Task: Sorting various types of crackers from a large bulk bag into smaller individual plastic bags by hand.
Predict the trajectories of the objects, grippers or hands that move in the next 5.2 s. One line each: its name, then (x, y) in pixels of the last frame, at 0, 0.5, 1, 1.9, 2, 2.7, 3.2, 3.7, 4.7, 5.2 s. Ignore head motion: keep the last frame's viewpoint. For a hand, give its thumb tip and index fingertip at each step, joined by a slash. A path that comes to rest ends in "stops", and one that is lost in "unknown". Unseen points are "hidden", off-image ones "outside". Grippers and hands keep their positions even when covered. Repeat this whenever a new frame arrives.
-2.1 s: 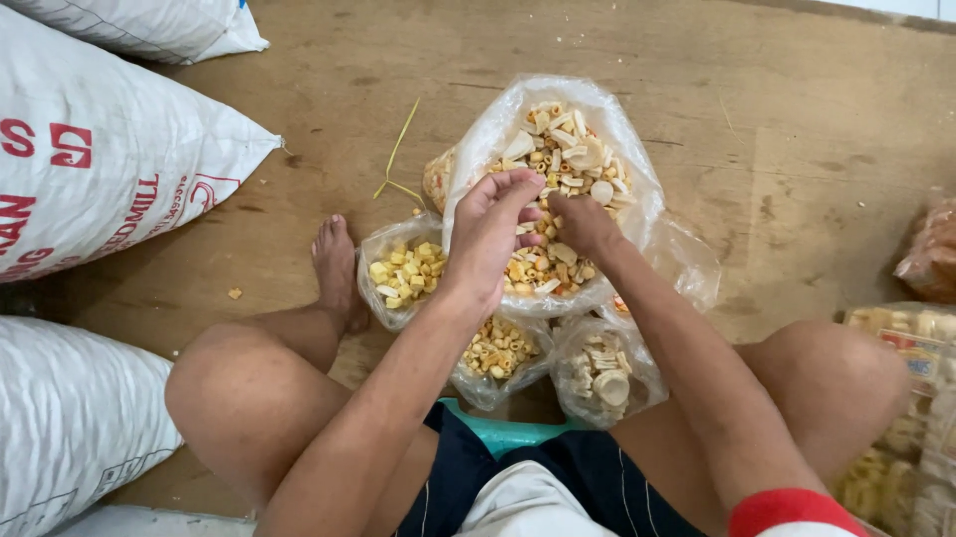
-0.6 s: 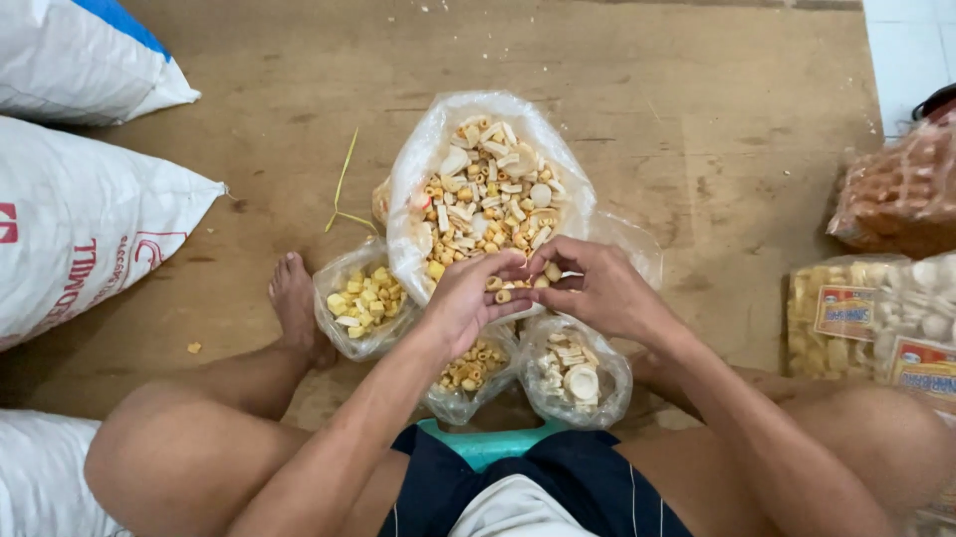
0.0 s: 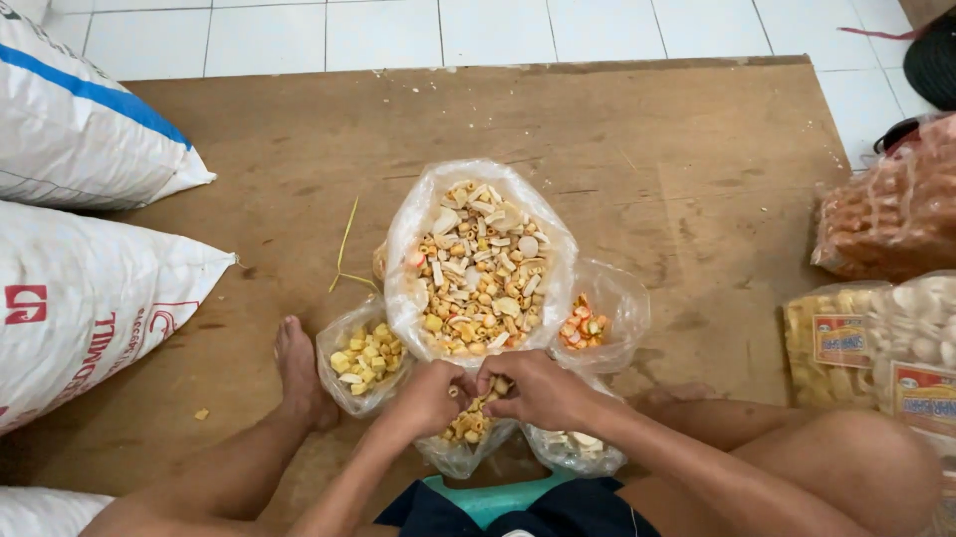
handful of yellow ring crackers: (481, 391) (473, 404) (472, 409) (470, 414) (471, 413) hidden hidden hidden hidden hidden
left hand: (473, 402)/(478, 403) (457, 425)/(470, 414) (462, 423)/(466, 414) (455, 430)/(465, 420) (462, 429)/(466, 422) (436, 354)/(437, 340) (459, 321)/(460, 308) (466, 329)/(462, 309) (464, 336)/(456, 316) (452, 326)/(449, 299)
right hand: (485, 416)/(484, 396) (482, 423)/(479, 413) (480, 427)/(475, 413) (481, 426)/(472, 417) (476, 428)/(469, 418) (484, 340)/(471, 329) (486, 311)/(468, 300) (485, 305)/(485, 302) (483, 309)/(473, 296) (494, 290)/(486, 273)

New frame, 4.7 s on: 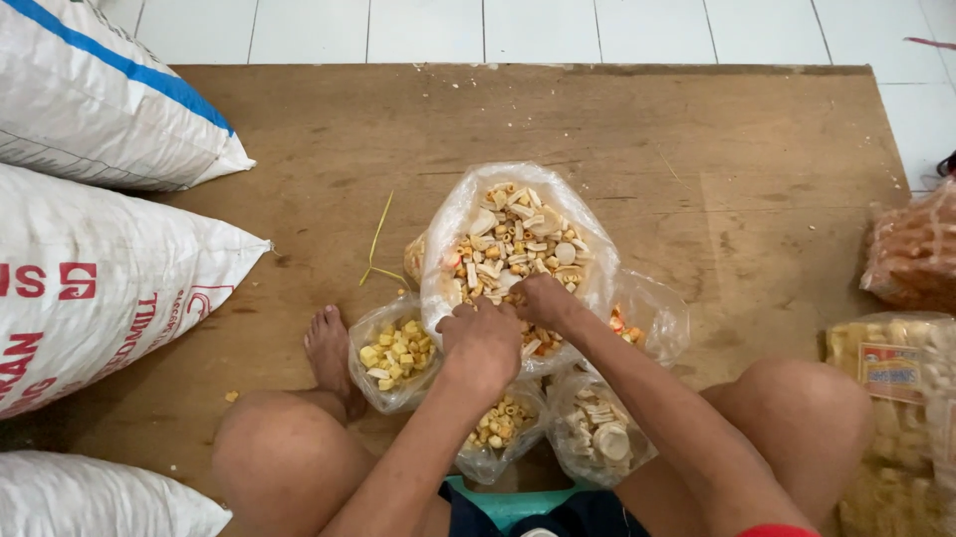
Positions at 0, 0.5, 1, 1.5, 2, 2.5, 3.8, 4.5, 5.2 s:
small tan cracker pieces: hidden hidden (543, 322) (495, 389) (509, 407) hidden hidden hidden hidden
left hand: (503, 345)/(495, 323) (492, 334)/(489, 306) (538, 340)/(535, 329) (482, 391)/(472, 396) (481, 427)/(480, 423) (475, 449)/(476, 422) (492, 348)/(497, 353) (495, 356)/(500, 353) (490, 368)/(494, 358)
right hand: (516, 315)/(506, 300) (536, 300)/(528, 282) (556, 328)/(549, 299) (525, 397)/(520, 390) (505, 422)/(501, 411) (509, 428)/(505, 427) (544, 302)/(545, 288) (556, 305)/(552, 308) (559, 313)/(553, 316)

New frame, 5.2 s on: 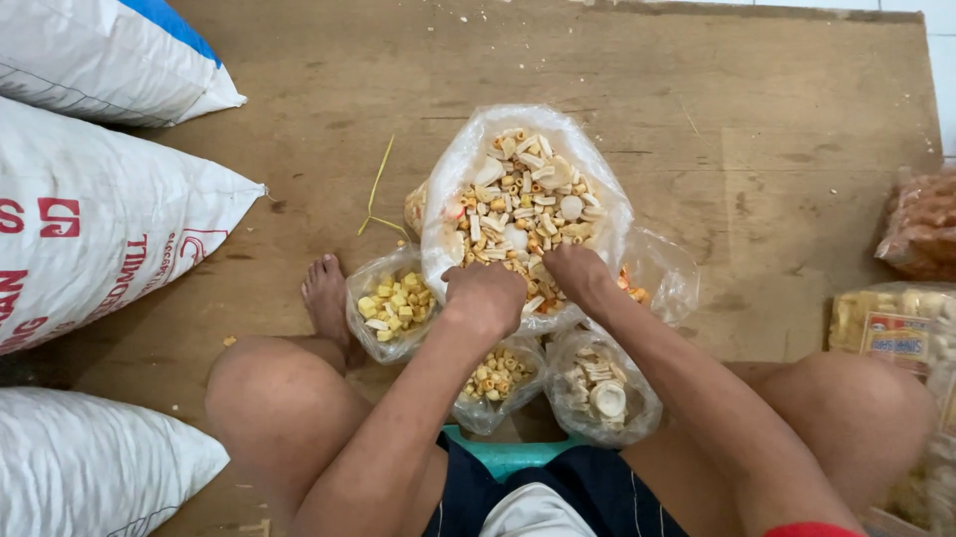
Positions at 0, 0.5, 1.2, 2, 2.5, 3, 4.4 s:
left hand: (494, 323)/(498, 313) (499, 324)/(502, 313) (492, 302)/(495, 297) (512, 374)/(513, 362) (512, 376)/(507, 352) (507, 406)/(497, 366) (520, 318)/(501, 286)
right hand: (565, 270)/(558, 273) (562, 278)/(555, 276) (547, 262)/(542, 255) (513, 376)/(518, 365) (505, 399)/(508, 388) (510, 410)/(513, 386) (556, 274)/(542, 252)

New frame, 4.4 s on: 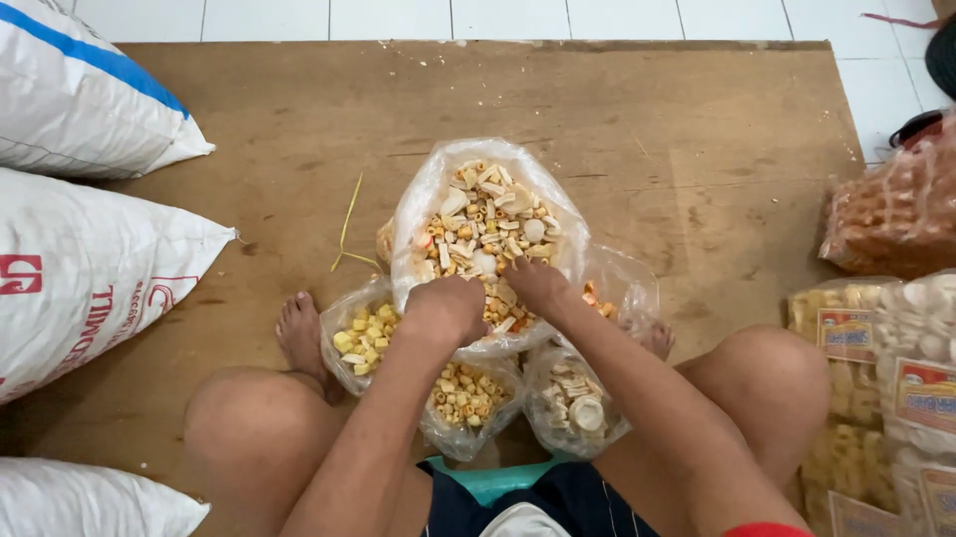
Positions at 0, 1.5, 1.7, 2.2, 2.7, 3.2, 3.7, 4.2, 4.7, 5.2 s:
left hand: (488, 333)/(469, 304) (485, 338)/(468, 312) (482, 338)/(463, 312) (463, 311)/(438, 285) (461, 310)/(436, 285) (453, 321)/(436, 295) (437, 317)/(436, 304) (444, 312)/(448, 304) (454, 316)/(457, 319) (457, 323)/(460, 328)
right hand: (525, 292)/(510, 272) (528, 292)/(521, 289) (527, 293)/(519, 291) (527, 291)/(525, 287) (512, 281)/(504, 275) (473, 289)/(471, 267) (458, 291)/(478, 267) (503, 281)/(499, 278) (501, 308)/(489, 296) (503, 336)/(497, 318)

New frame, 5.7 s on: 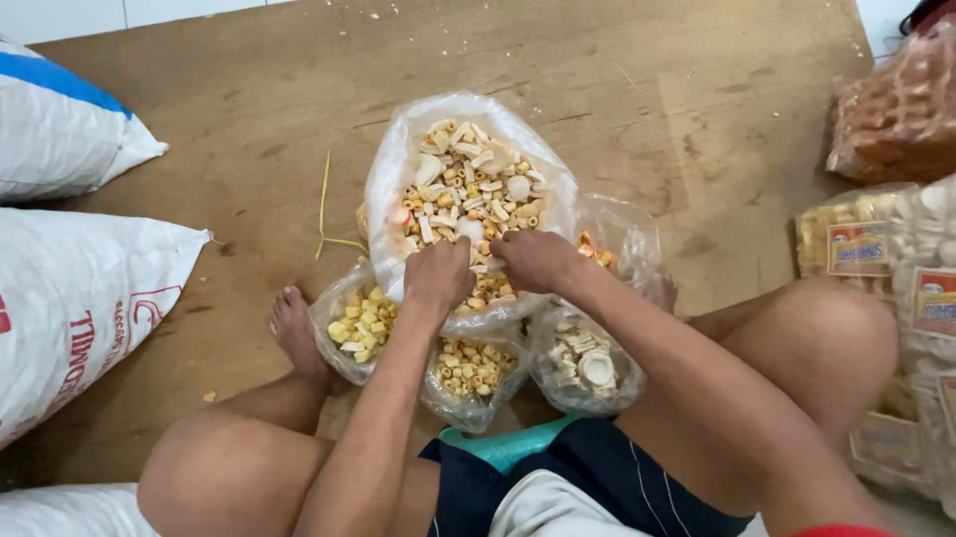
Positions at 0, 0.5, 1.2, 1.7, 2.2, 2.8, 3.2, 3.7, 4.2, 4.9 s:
handful of white crackers: hidden hidden hidden hidden hidden hidden hidden hidden (532, 304) (566, 367)
left hand: (471, 276)/(463, 252) (543, 374)/(550, 327) (550, 422)/(563, 371) (451, 259)/(428, 199) (419, 293)/(401, 255) (431, 284)/(419, 249) (433, 280)/(416, 247) (417, 269)/(403, 237) (531, 314)/(519, 282) (547, 386)/(555, 356)
right hand: (510, 272)/(502, 259) (605, 361)/(606, 351) (606, 307)/(605, 277) (463, 260)/(444, 237) (445, 240)/(436, 224) (428, 244)/(417, 229) (445, 248)/(435, 240) (450, 246)/(434, 231) (532, 336)/(514, 289) (610, 390)/(605, 371)

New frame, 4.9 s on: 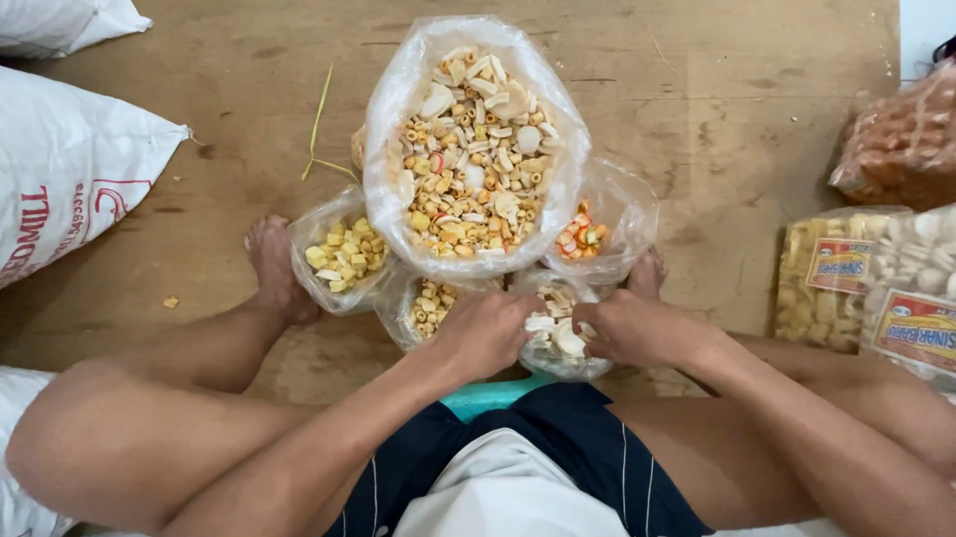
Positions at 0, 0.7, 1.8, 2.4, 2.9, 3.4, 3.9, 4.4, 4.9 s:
left hand: (524, 338)/(538, 310) (547, 368)/(559, 358) (559, 335)/(569, 320) (527, 333)/(542, 323) (447, 151)/(440, 117) (483, 129)/(484, 118) (459, 165)/(474, 143) (457, 229)/(455, 216) (444, 201)/(444, 188)
right hand: (585, 352)/(583, 334) (596, 353)/(601, 345) (578, 343)/(599, 330) (596, 366)/(613, 350) (563, 283)/(568, 268) (510, 188)/(511, 159) (474, 138)/(474, 105) (463, 218)/(466, 191) (478, 235)/(454, 185)

